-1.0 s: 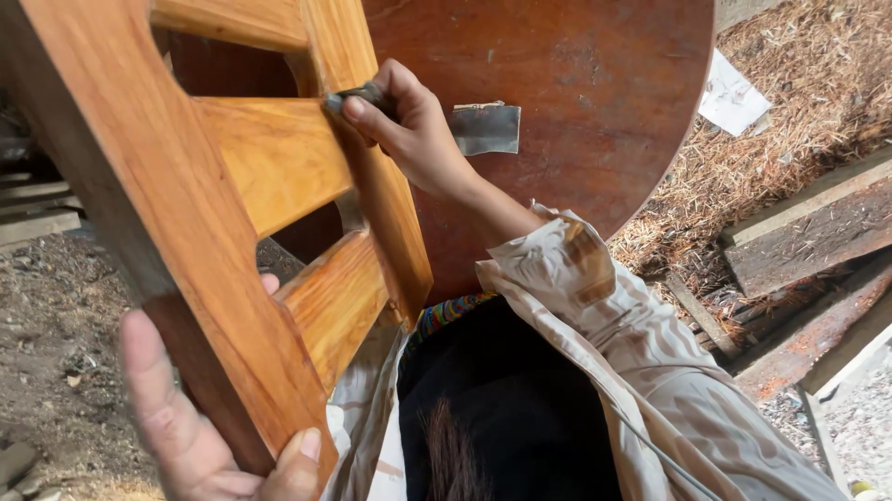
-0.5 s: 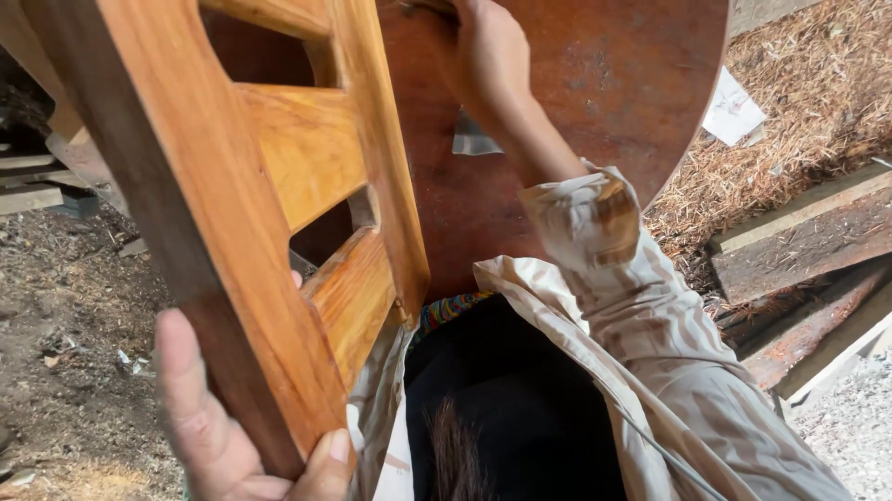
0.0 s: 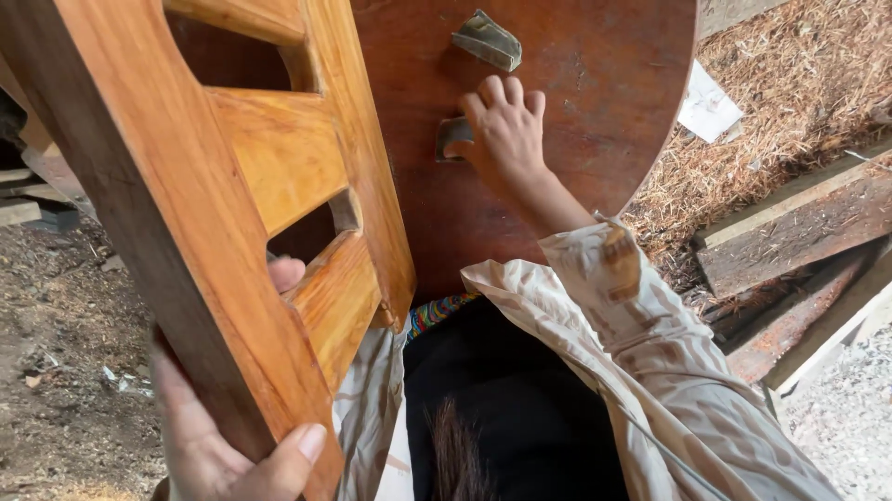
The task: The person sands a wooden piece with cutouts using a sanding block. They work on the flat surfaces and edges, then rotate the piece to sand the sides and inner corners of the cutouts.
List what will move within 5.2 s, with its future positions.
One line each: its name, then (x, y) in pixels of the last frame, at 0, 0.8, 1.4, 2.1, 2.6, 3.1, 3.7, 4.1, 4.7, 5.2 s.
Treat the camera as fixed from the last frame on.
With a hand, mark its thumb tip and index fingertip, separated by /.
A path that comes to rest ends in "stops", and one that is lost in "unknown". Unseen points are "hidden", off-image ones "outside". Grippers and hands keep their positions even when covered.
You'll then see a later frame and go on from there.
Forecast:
wooden panel with cutouts: (268, 150) (339, 233) (359, 240) (376, 244) (372, 234) (370, 236) (348, 240) (334, 239) (348, 232) (354, 227)
dark sandpaper piece: (454, 139) (428, 171) (422, 179) (449, 180) (447, 159) (441, 168) (458, 134) (460, 163) (425, 169) (398, 172)
left hand: (313, 424)/(203, 285) (325, 493)/(233, 367) outside/(294, 354) outside/(301, 360) (379, 500)/(309, 358) (381, 496)/(304, 361) (354, 496)/(264, 349) (320, 499)/(231, 352) (327, 419)/(201, 326) (328, 404)/(285, 333)
right hand: (448, 150)/(469, 112) (405, 149)/(425, 177) (396, 172)/(405, 179) (403, 167)/(416, 178) (401, 151)/(416, 157) (394, 160)/(415, 169) (423, 126)/(428, 125) (433, 187)/(448, 156) (414, 181)/(423, 152) (413, 185)/(407, 164)

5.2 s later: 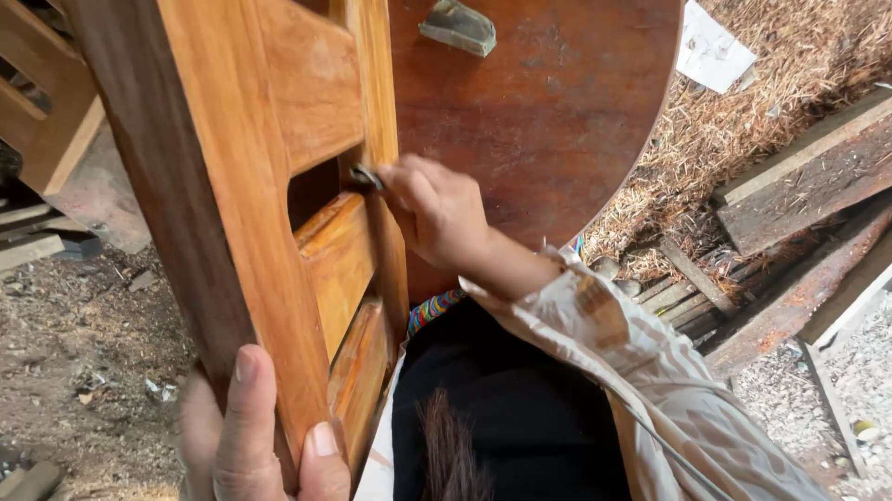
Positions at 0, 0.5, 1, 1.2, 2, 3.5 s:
wooden panel with cutouts: (318, 248) (324, 255) (334, 265) (334, 261) (316, 254) (302, 256)
dark sandpaper piece: (368, 178) (364, 161) (367, 179) (364, 169) (409, 184) (445, 178)
left hand: (309, 428)/(254, 366) (317, 424)/(266, 367) (327, 428)/(277, 370) (323, 421)/(273, 364) (291, 423)/(216, 350) (287, 434)/(205, 369)
right hand: (391, 186)/(382, 167) (387, 177)/(382, 170) (384, 176)/(385, 167) (391, 183)/(384, 173) (401, 189)/(412, 188) (432, 213)/(456, 131)

